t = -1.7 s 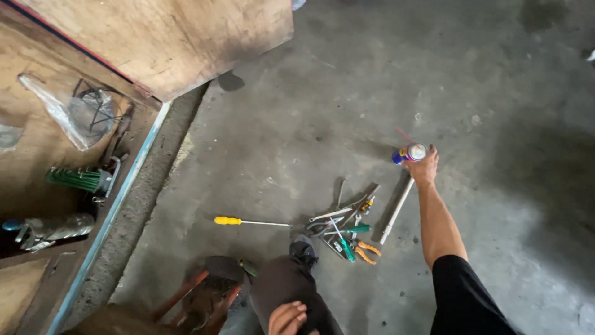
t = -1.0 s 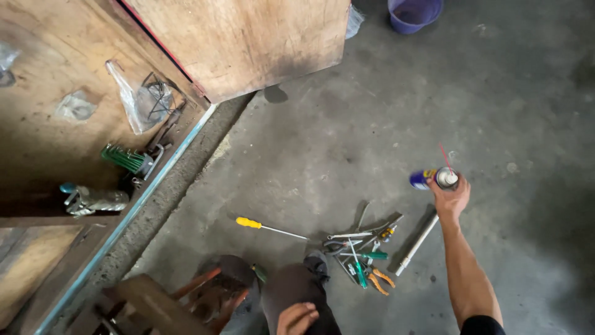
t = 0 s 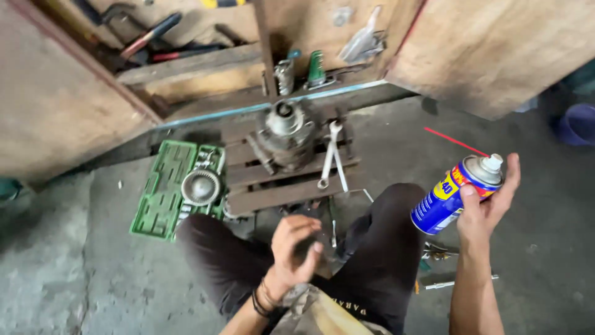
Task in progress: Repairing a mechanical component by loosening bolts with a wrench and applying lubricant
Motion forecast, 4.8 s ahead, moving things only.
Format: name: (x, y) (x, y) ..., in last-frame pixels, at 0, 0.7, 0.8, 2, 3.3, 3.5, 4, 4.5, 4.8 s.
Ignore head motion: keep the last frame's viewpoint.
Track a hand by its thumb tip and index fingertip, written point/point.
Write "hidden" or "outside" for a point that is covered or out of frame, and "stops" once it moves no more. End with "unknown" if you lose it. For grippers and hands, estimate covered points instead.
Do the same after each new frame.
blue WD-40 spray can: (454, 196) (317, 225) (311, 222) (311, 213) (315, 211) (318, 210) (309, 214) (296, 209) (297, 208)
round metal pump housing: (285, 135) (285, 135) (235, 158) (248, 148) stops
left hand: (321, 245)/(317, 227) (253, 182)/(202, 149) (255, 180)/(211, 147) (263, 181)/(229, 151) (261, 179)/(236, 155) (266, 181)/(235, 160) (276, 179)/(236, 167) (263, 189)/(216, 138) (267, 187)/(237, 144)
right hand: (468, 187)/(512, 158) (298, 218)/(314, 190) (292, 213)/(307, 185) (293, 204)/(305, 181) (294, 201)/(313, 173) (298, 200)/(318, 170) (287, 207)/(304, 176) (276, 210)/(283, 183) (276, 208)/(282, 182)

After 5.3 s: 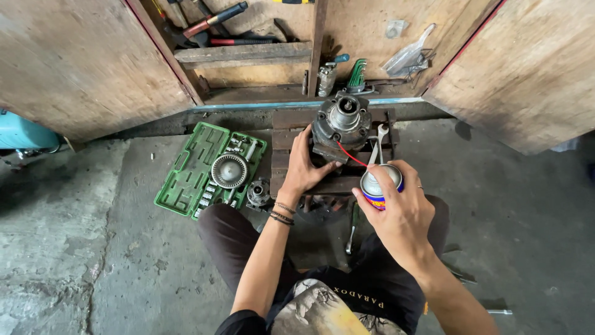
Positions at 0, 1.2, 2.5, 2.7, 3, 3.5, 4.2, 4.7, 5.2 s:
blue WD-40 spray can: (378, 191) (378, 190) (406, 199) (403, 196) (404, 198) (399, 193) (392, 183) stops
left hand: (340, 167)/(315, 125) (343, 168)/(315, 126) (338, 172)/(308, 107) (338, 170)/(320, 103) (342, 170)/(318, 102) (349, 161)/(301, 115) (348, 159)/(298, 118) (348, 157)/(298, 119) (337, 166)/(299, 118)
right hand: (356, 187)/(370, 165) (355, 187)/(374, 163) (378, 185)/(415, 159) (377, 185)/(412, 157) (378, 187)/(413, 159) (374, 185)/(402, 156) (371, 177)/(385, 155) (371, 180)/(389, 156) (372, 181)/(395, 154)

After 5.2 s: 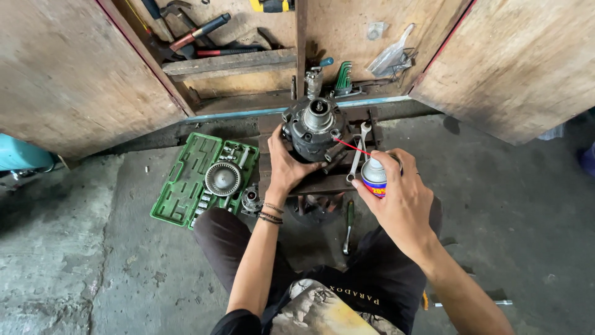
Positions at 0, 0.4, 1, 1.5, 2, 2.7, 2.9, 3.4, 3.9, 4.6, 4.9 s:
blue WD-40 spray can: (376, 183) (376, 188) (363, 182) (361, 182) (360, 182) (363, 182) (363, 181) (361, 182) (362, 180) (369, 157) (368, 158)
left hand: (325, 167)/(284, 122) (328, 159)/(280, 131) (334, 157)/(285, 134) stops
right hand: (356, 181)/(376, 153) (355, 184)/(378, 156) (344, 181)/(359, 154) (341, 180)/(354, 156) (338, 180)/(352, 156) (342, 178)/(356, 155) (342, 179)/(357, 156) (340, 180)/(356, 158) (341, 180)/(357, 154) (352, 157)/(357, 118) (351, 160)/(356, 120)

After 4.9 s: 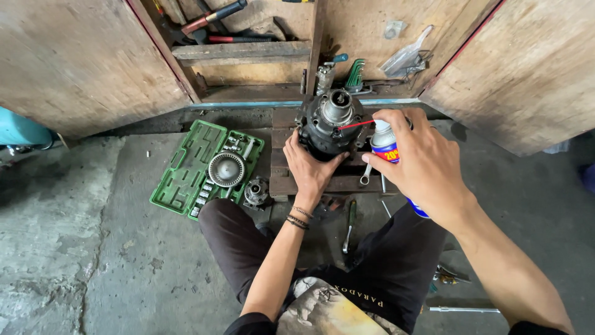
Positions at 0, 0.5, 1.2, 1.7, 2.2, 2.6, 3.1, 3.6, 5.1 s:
blue WD-40 spray can: (390, 157) (386, 155) (388, 133) (386, 134) (404, 142) (447, 154) (512, 166) (463, 191) (406, 187)
round metal pump housing: (334, 123) (334, 122) (334, 122) (333, 122) (334, 123) (333, 124) (328, 126) (322, 136) (324, 138)
left hand: (349, 155)/(299, 128) (349, 156)/(300, 127) (349, 156)/(300, 128) (348, 155)/(300, 128) (349, 155)/(300, 128) (346, 152)/(301, 129) (343, 154)/(297, 131) (340, 163)/(292, 140) (346, 169)/(294, 139)
right hand: (371, 158)/(380, 118) (370, 156)/(379, 115) (364, 135)/(369, 94) (360, 136)/(369, 94) (365, 137)/(378, 97) (408, 147)/(429, 91) (506, 152)/(538, 143) (451, 189)/(475, 187) (394, 189)/(407, 183)

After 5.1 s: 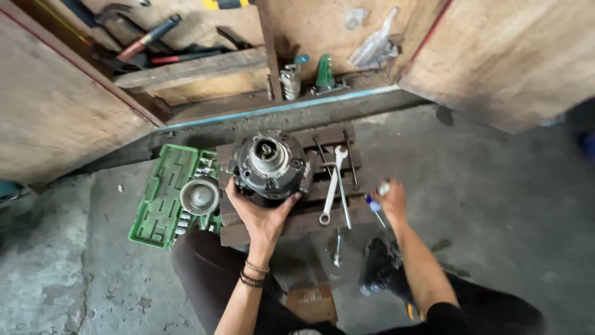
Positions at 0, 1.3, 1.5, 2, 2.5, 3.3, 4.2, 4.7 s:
blue WD-40 spray can: (377, 197) (354, 224) stops
long L-shaped hex key: (343, 196) (343, 196) (343, 196) (339, 189) (342, 184) (332, 181) (337, 154) (332, 157)
left hand: (299, 198)/(235, 174) (296, 189)/(230, 168) (298, 187)/(233, 171) (293, 196)/(233, 169) (280, 196)/(224, 159) (279, 197)/(227, 157) stops
right hand: (373, 192)/(386, 183) (393, 176)/(403, 174) (418, 148)/(429, 144) (333, 216)/(346, 207) (344, 213)/(350, 207) (353, 212)/(352, 205) (347, 170)/(352, 168) (338, 168)/(348, 167)

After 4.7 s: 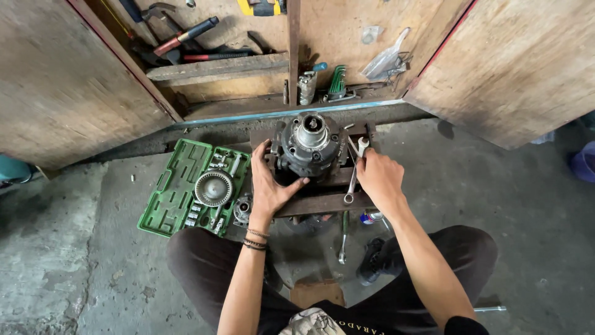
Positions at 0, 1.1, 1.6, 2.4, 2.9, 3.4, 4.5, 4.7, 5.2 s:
silver combination wrench: (355, 172) (355, 172) (355, 172) (355, 172) (361, 169) (378, 163) (347, 173) (335, 180) (379, 176)
long L-shaped hex key: (355, 151) (360, 157) (358, 157) (348, 151) (339, 155) stops
right hand: (360, 161)/(369, 161) (353, 187)/(366, 187) (364, 175)/(371, 176) (345, 175)/(354, 178) (353, 187)/(366, 180) (383, 186)/(385, 170) (373, 200)/(368, 184) (362, 204)/(355, 191) (393, 205)/(389, 192)

